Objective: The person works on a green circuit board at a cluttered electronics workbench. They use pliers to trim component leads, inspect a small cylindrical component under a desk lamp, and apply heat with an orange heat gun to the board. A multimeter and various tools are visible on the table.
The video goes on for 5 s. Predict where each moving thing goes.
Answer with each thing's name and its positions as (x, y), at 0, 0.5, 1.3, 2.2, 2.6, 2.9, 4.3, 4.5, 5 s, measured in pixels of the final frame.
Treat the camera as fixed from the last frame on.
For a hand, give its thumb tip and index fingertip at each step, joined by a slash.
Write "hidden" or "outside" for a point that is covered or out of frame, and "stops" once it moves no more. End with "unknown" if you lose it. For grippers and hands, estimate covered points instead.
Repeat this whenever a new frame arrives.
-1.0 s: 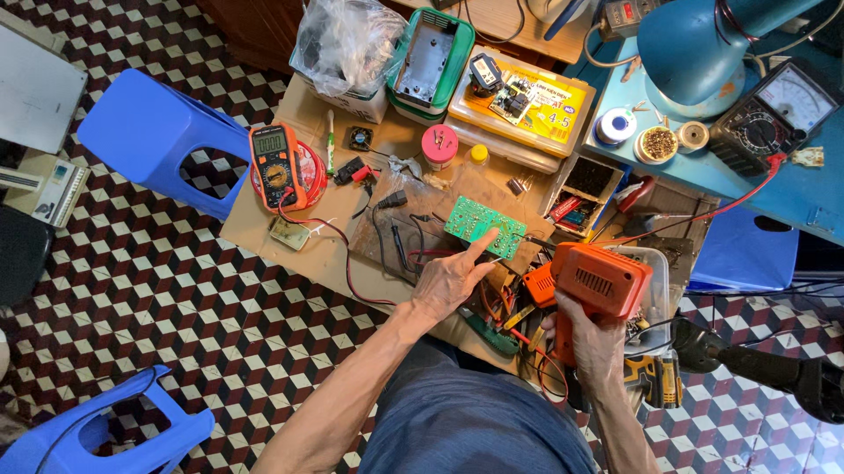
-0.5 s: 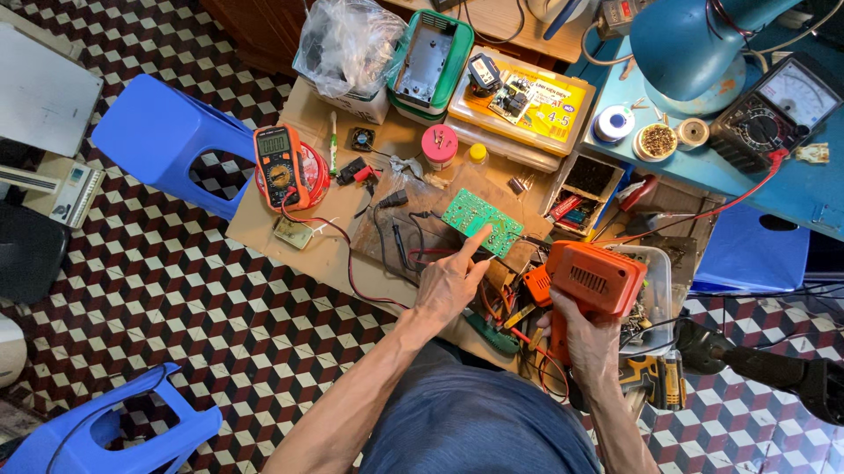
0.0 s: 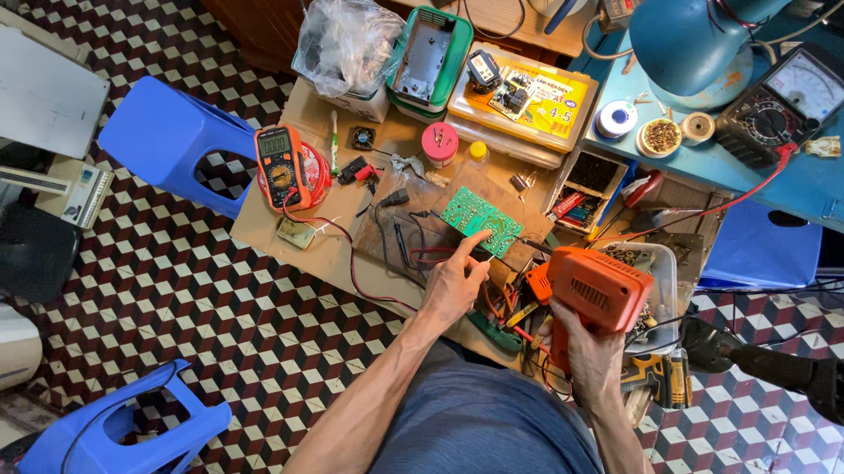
orange soldering gun: (593, 291) (581, 302) (579, 301) (580, 298) (581, 298) (581, 298) (593, 303) (587, 300) (573, 295)
thin silver solder wire: hidden hidden hidden hidden hidden hidden hidden (474, 268) (460, 285)
left hand: (485, 264)/(486, 228) (486, 263)/(486, 228) (487, 263)/(486, 229) (488, 261)/(486, 225) (488, 262)/(486, 226) (488, 263)/(486, 227) (485, 264)/(480, 222) (468, 278)/(461, 242) (479, 265)/(481, 259)
right hand: (556, 305)/(562, 294) (546, 321)/(549, 311) (545, 319)/(552, 309) (545, 316)/(552, 306) (547, 314)/(550, 306) (547, 313)/(550, 305) (556, 320)/(563, 303) (549, 318)/(549, 310) (540, 311)/(544, 304)

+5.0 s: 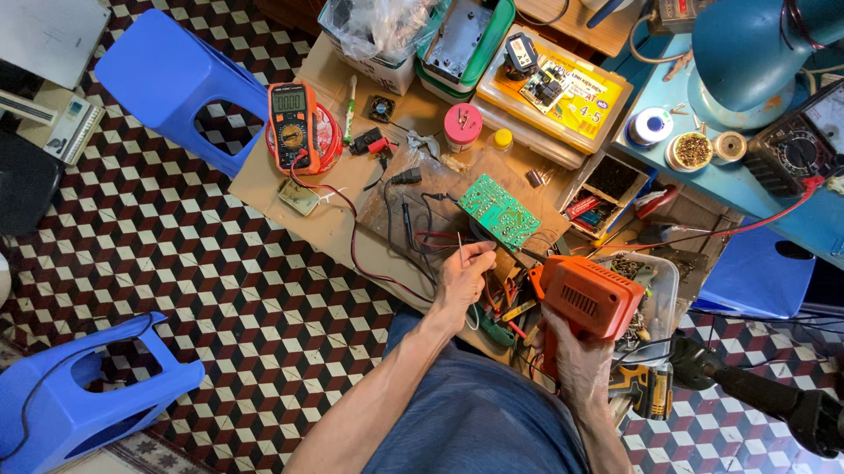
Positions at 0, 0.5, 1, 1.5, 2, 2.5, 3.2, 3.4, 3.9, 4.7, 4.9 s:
thin silver solder wire: (467, 274) (483, 273) stops
left hand: (490, 256)/(491, 250) (507, 252)/(507, 246) (508, 252)/(510, 248) (507, 250)/(509, 251) (506, 249)/(508, 256) (507, 253)/(508, 253) (508, 251)/(510, 256) (507, 251)/(510, 254) (506, 250)/(510, 254) (500, 248)/(506, 254) (500, 247)/(505, 254)

